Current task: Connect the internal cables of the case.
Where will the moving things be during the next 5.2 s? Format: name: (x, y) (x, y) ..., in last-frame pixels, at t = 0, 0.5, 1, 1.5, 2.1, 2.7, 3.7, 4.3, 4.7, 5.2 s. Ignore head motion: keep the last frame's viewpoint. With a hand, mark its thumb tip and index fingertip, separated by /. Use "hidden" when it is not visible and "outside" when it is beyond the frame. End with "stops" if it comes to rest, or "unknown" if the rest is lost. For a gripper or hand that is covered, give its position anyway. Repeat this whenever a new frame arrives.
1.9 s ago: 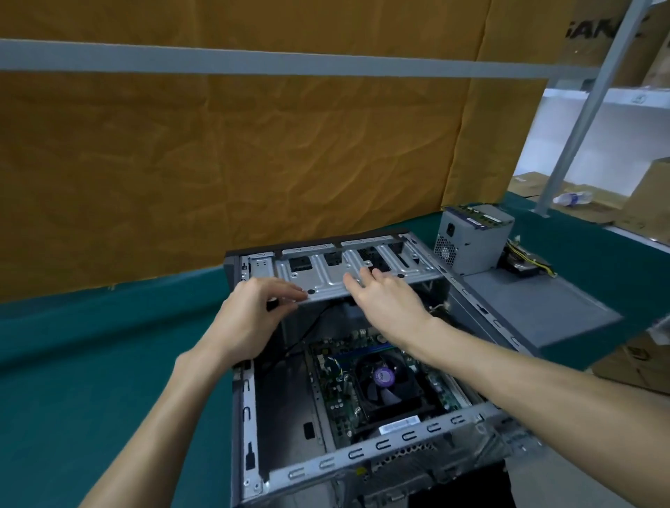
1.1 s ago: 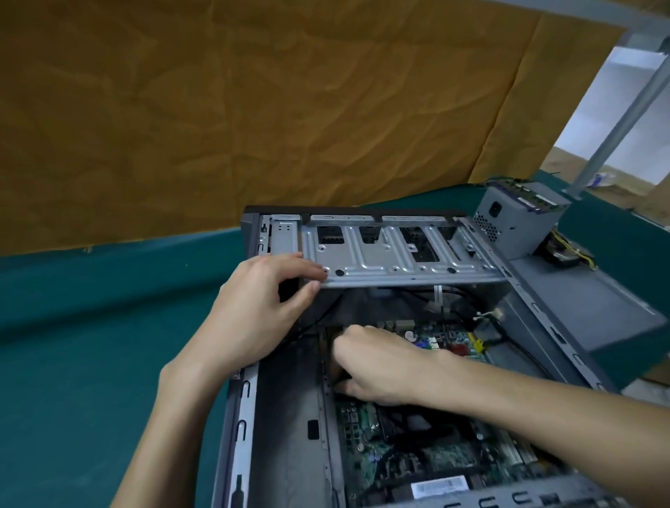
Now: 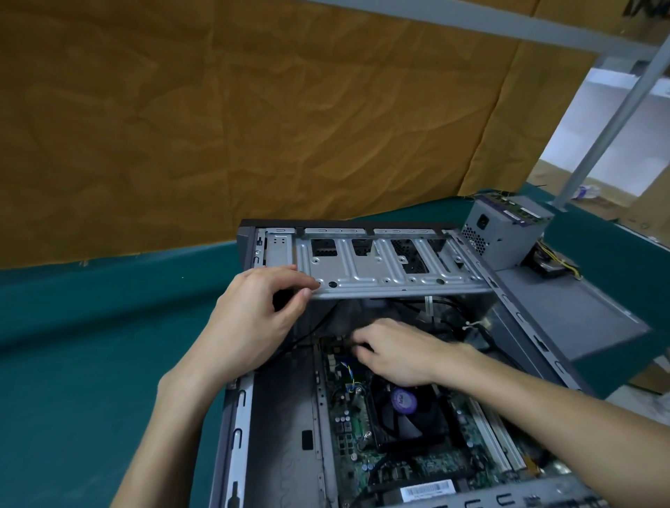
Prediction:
black cable with green connector: hidden hidden hidden hidden (368, 351) (351, 311) (368, 303) (354, 339) (345, 337) hidden
left hand: (305, 286)/(319, 282) (304, 285)/(317, 281) (306, 286)/(319, 282) (305, 286)/(318, 283) (306, 286)/(319, 283) (335, 307)/(339, 302) (370, 306)/(364, 308) (317, 264)/(325, 265) (304, 276)/(315, 276) (303, 273)/(316, 275)
right hand: (354, 349)/(363, 357) (363, 341)/(369, 351) (434, 353)/(445, 346) (405, 343)/(414, 356) (374, 340)/(378, 356) (355, 308)/(354, 328) (360, 295)/(368, 320) (359, 329)/(347, 336) (346, 340)/(335, 343) (329, 344)/(323, 342)

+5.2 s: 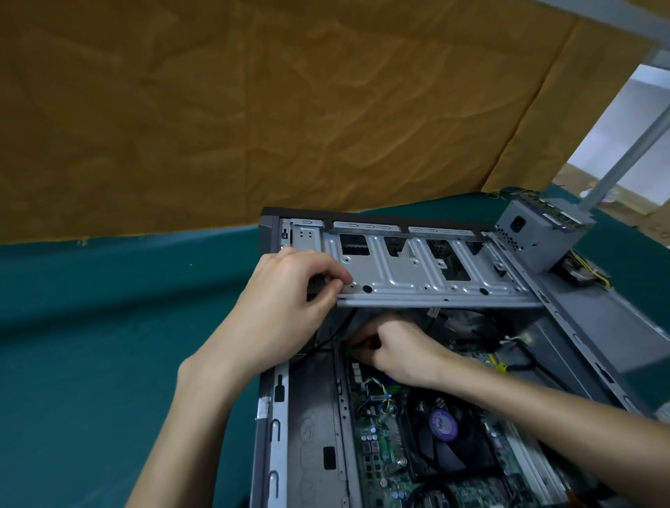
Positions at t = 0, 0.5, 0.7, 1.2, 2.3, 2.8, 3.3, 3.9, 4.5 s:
right hand: (353, 350)/(346, 347) (361, 355)/(356, 350) (361, 356)/(357, 354) (351, 351)/(347, 349) (347, 348)/(350, 339) (347, 349)/(348, 347) (361, 403)/(370, 396) (350, 396)/(356, 395) (358, 350)/(352, 345)

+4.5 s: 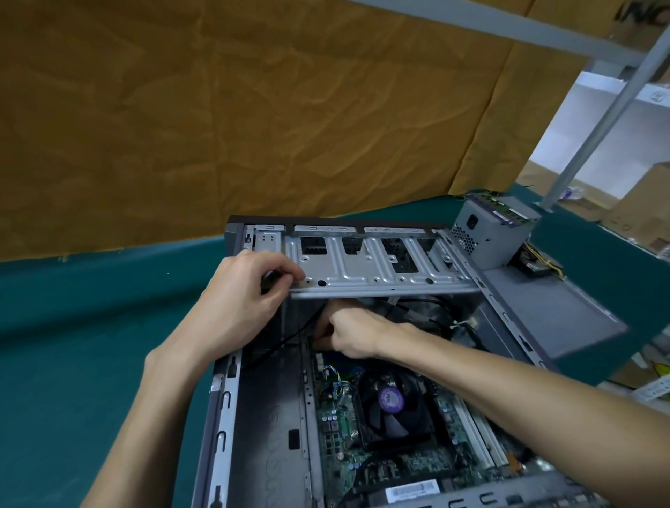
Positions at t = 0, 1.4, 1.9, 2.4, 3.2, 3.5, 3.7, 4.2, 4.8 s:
open gray computer case: (381, 363) (381, 363) (381, 363) (381, 363) (381, 363) (381, 363) (381, 363) (371, 351) (315, 317)
left hand: (288, 274)/(304, 278) (461, 351)/(446, 347) (457, 347)/(454, 341) (460, 346)/(454, 339) (531, 459)/(523, 447) (534, 464)/(517, 451) (534, 460)/(516, 449) (463, 375)/(466, 375) (429, 350)/(445, 340)
right hand: (322, 342)/(317, 338) (471, 272)/(474, 267) (471, 276)/(477, 268) (468, 274)/(468, 279) (465, 274)/(471, 283) (465, 274)/(470, 280) (468, 272)/(475, 277) (489, 319)/(485, 304) (395, 240)/(376, 235)

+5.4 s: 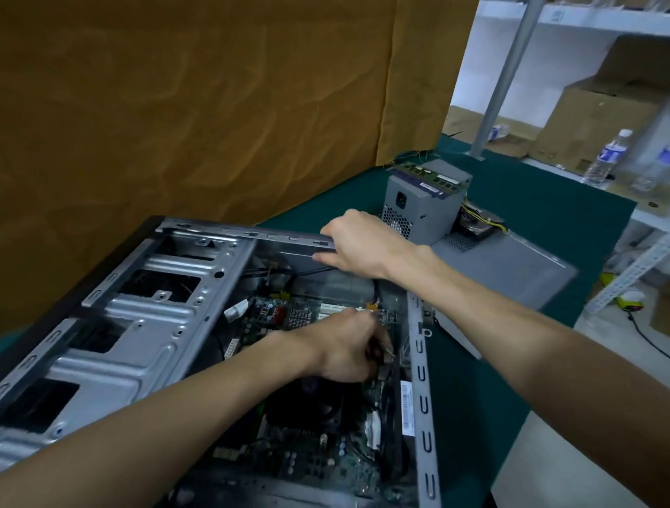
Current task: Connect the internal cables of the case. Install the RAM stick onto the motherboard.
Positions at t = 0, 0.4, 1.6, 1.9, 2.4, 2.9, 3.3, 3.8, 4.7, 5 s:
open gray computer case: (246, 367) (250, 365) (247, 366) (245, 369) (241, 369) (239, 382) (273, 393) (315, 364) (332, 359) (332, 359)
blue RAM stick: (418, 184) (418, 184) (418, 184) (418, 184) (418, 184) (418, 184) (418, 184) (418, 184) (390, 177) (338, 226)
left hand: (376, 358)/(394, 355) (375, 364)/(379, 365) (374, 354)/(364, 347) (361, 383)/(353, 343) (361, 435)/(346, 415) (269, 360)/(267, 304) (235, 322)/(289, 263) (318, 287)/(338, 251) (331, 243)/(323, 237) (243, 182)/(307, 210)
right hand: (309, 252)/(324, 245) (308, 249)/(330, 252) (311, 248)/(330, 249) (312, 248)/(333, 251) (311, 248)/(330, 250) (314, 249)/(328, 246) (395, 269)/(407, 276) (436, 278)/(419, 256) (425, 191)/(413, 176) (354, 230)/(352, 224)

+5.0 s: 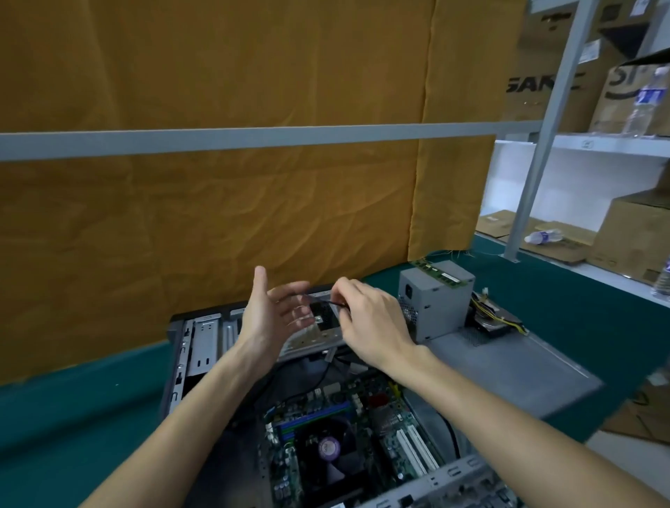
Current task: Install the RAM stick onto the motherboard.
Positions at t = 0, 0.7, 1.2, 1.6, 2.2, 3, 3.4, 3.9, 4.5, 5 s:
blue RAM stick: (333, 304) (323, 329) (320, 340) (316, 326) (298, 397) (302, 408) (302, 408) (301, 409) (300, 414) (297, 418)
left hand: (270, 269)/(311, 290) (308, 285)/(314, 286) (317, 300)/(323, 314) (305, 329)/(313, 344) (253, 439)/(277, 419) (249, 448)/(279, 419) (249, 450)/(278, 418) (257, 451)/(277, 420) (256, 451)/(274, 406) (245, 444)/(246, 452)
right hand: (341, 307)/(337, 302) (317, 310)/(310, 319) (318, 314)/(315, 316) (323, 306)/(316, 309) (294, 394)/(293, 403) (302, 397)/(287, 394) (301, 398)/(286, 397) (306, 396)/(288, 396) (308, 404)/(287, 408) (287, 413)/(289, 413)

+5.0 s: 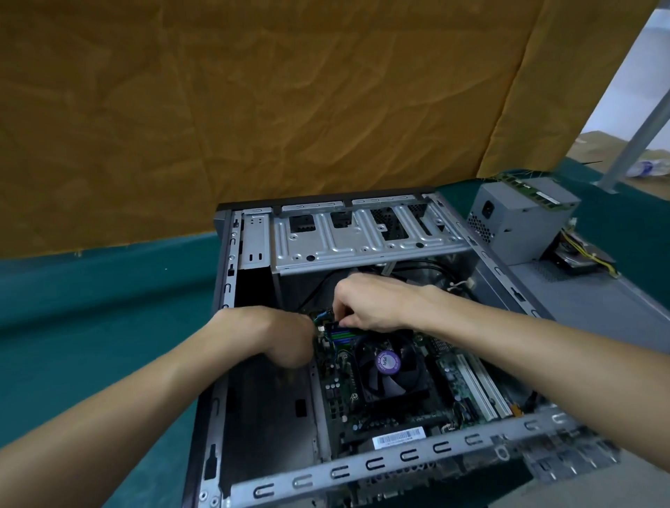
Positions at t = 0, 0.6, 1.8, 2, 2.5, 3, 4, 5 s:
blue RAM stick: (351, 327) (353, 327) (372, 321) (370, 321) (374, 321) (367, 323) stops
left hand: (298, 343)/(297, 350) (303, 341)/(310, 341) (338, 321)/(321, 330) (328, 322)/(324, 321) (349, 315)/(311, 335) (309, 326)/(307, 326) (326, 305)/(337, 307) (416, 239)/(415, 229)
right hand: (340, 321)/(341, 320) (340, 322)/(339, 319) (384, 303)/(427, 298) (385, 300)/(428, 297) (395, 318)/(416, 314) (415, 315)/(422, 313) (399, 301)/(389, 306) (468, 198)/(464, 215)

